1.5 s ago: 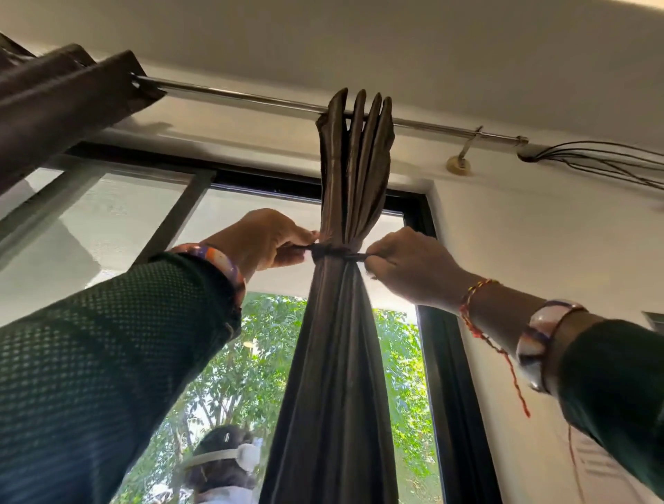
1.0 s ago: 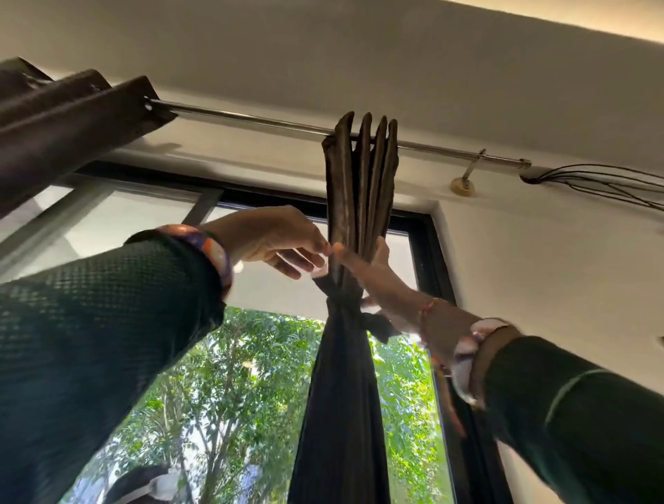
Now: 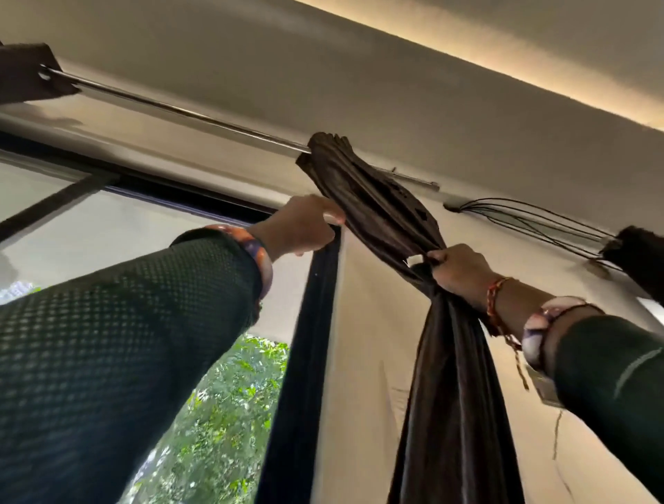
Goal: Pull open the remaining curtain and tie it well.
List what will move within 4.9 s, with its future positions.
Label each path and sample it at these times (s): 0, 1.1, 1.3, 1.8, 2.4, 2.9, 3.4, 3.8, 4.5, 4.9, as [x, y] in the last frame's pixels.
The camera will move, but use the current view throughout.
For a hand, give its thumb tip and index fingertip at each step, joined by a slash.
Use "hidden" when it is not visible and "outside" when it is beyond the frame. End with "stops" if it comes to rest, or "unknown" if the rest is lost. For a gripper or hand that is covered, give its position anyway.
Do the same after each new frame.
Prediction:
dark brown curtain: [452, 317] [444, 386] [417, 441] outside stops
dark brown curtain: [29, 73] [29, 73] [29, 73] [29, 73] [29, 73] [29, 73] [29, 73] [29, 73] [29, 73] outside
brown fabric tie-back: [436, 283] [463, 353] [463, 353] [463, 353] hidden hidden hidden hidden hidden hidden
left hand: [325, 227]/[349, 218] [399, 311]/[402, 313] [356, 377]/[357, 379] unknown
right hand: [434, 268]/[423, 258] [467, 318]/[451, 284] [441, 352]/[430, 339] unknown

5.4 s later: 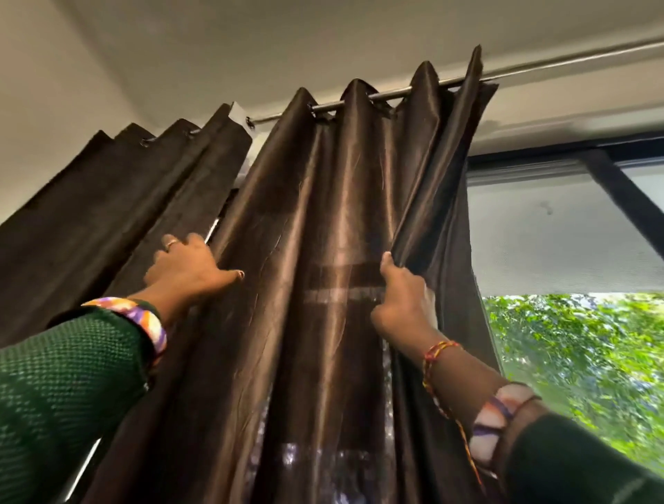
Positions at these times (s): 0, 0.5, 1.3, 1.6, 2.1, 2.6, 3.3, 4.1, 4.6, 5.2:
dark brown curtain: [327, 301] [316, 307] outside outside outside outside outside outside outside hidden
left hand: [242, 272]/[189, 243] [306, 292]/[302, 275] outside outside outside outside outside unknown
right hand: [379, 300]/[386, 246] [297, 308]/[325, 236] outside outside outside outside unknown

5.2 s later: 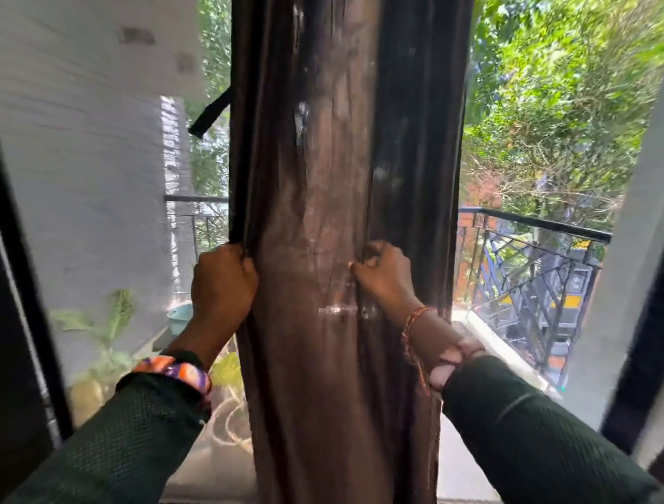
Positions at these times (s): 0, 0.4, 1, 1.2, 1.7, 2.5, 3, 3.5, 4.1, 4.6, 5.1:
dark brown curtain: [342, 255] [354, 246] [366, 233] [361, 243] [384, 240] [388, 233] [399, 179] [414, 164] [389, 167] [432, 91] [424, 87]
brown fabric tie-back: [211, 114] [211, 114] [211, 114] [211, 114] [211, 114] [211, 114] [291, 134] [311, 80] [269, 22] outside outside
left hand: [243, 253]/[237, 268] [258, 253]/[253, 267] [330, 246]/[325, 273] [319, 251]/[315, 268] [364, 249]/[365, 262] [384, 263]/[373, 245] [379, 154]/[372, 122] [451, 50]/[425, 58] [409, 23]/[396, 28] outside outside
right hand: [350, 262]/[358, 255] [305, 284]/[321, 228] [367, 292]/[363, 236] [404, 263]/[449, 203] [388, 295]/[385, 235] [390, 169]/[386, 162] [410, 159]/[391, 157] [426, 148]/[408, 135] [418, 103]/[401, 111] unknown

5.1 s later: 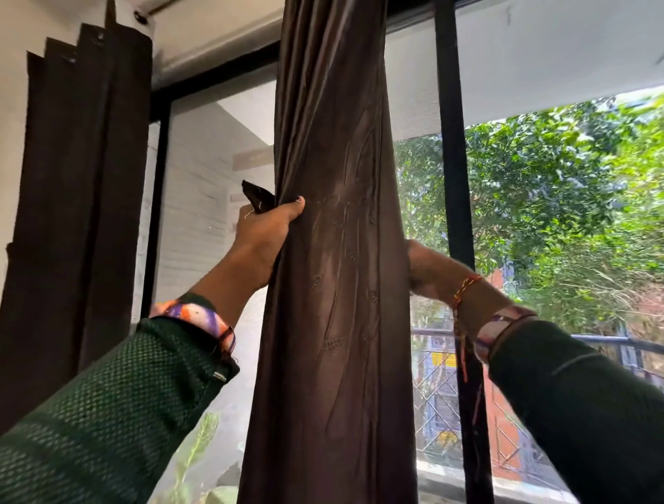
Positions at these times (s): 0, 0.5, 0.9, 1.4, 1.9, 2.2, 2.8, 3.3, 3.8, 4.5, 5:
dark brown curtain: [337, 265] [375, 279] [391, 282] [375, 268] [344, 269] [330, 273] [323, 278] [320, 283] [325, 282] [324, 274] [324, 188]
brown fabric tie-back: [259, 197] [438, 220] [398, 197] [397, 194] [363, 195] [341, 210] [341, 202] [320, 229] [323, 228] [327, 219] [483, 241]
left hand: [307, 198]/[300, 203] [319, 182]/[320, 202] [404, 212]/[391, 207] [376, 226]/[396, 205] [355, 176]/[354, 176] [341, 205]/[329, 203] [329, 207]/[328, 169] [328, 221]/[324, 229] [327, 206]/[331, 225] [294, 214]/[297, 221] [316, 169]/[324, 195]
right hand: [371, 269]/[366, 270] [436, 208]/[435, 192] [397, 184]/[396, 175] [390, 174]/[397, 173] [352, 157]/[345, 165] [346, 216]/[343, 209] [333, 174]/[336, 191] [314, 253]/[319, 250] [322, 228]/[331, 247] [335, 229]/[337, 240] [332, 174]/[326, 192]

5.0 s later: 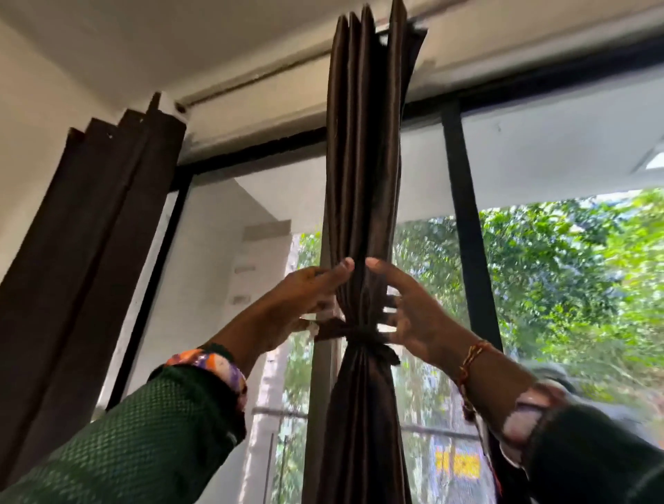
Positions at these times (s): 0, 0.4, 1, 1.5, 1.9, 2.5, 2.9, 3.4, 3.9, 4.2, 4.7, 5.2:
dark brown curtain: [363, 286] [337, 227] [464, 183] [561, 167] [455, 195] [390, 197] [396, 218] [328, 206] hidden hidden hidden hidden
dark brown curtain: [83, 281] [83, 281] [83, 281] [83, 281] [83, 281] [83, 281] [83, 281] [83, 281] [83, 281] [83, 281] [83, 281] [54, 305]
left hand: [352, 262]/[354, 288] [310, 166]/[346, 218] [365, 188]/[368, 203] [443, 180]/[446, 195] [379, 189]/[381, 195] [322, 199]/[341, 187] [307, 221]/[313, 230] [185, 284]/[188, 293] [51, 310]/[48, 318] [16, 314]/[13, 321] [0, 307]/outside [17, 291]/[10, 293]
right hand: [365, 267]/[356, 285] [299, 180]/[339, 194] [475, 153]/[465, 150] [565, 163]/[537, 162] [456, 173]/[448, 157] [398, 176]/[395, 168] [413, 197]/[433, 161] [230, 265]/[230, 274] [131, 325]/[132, 334] [119, 319]/[117, 325] [76, 285]/[112, 267] [68, 288]/[81, 263]

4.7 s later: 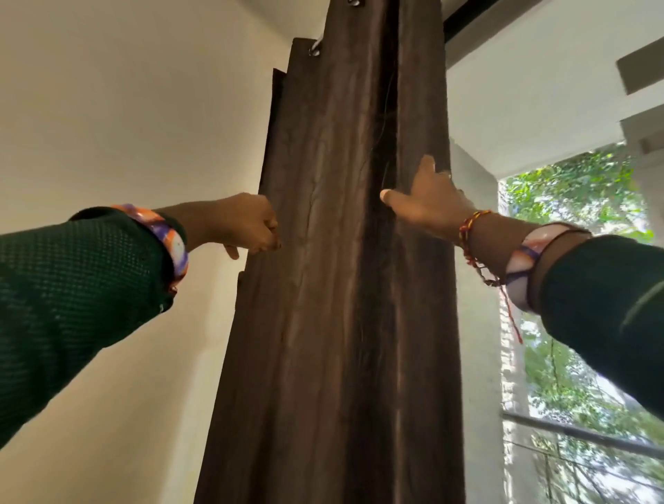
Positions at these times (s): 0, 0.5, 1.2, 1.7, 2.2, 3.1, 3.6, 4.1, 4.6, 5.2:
dark brown curtain: [342, 270] [303, 264] [276, 245] [253, 248] [236, 250] [282, 229] [303, 228] [270, 234] [253, 241] [228, 254]
left hand: [279, 244]/[273, 250] [278, 240]/[268, 244] [261, 212]/[254, 215] unknown
right hand: [381, 192]/[427, 154] [339, 225]/[351, 179] [292, 235]/[287, 209] unknown

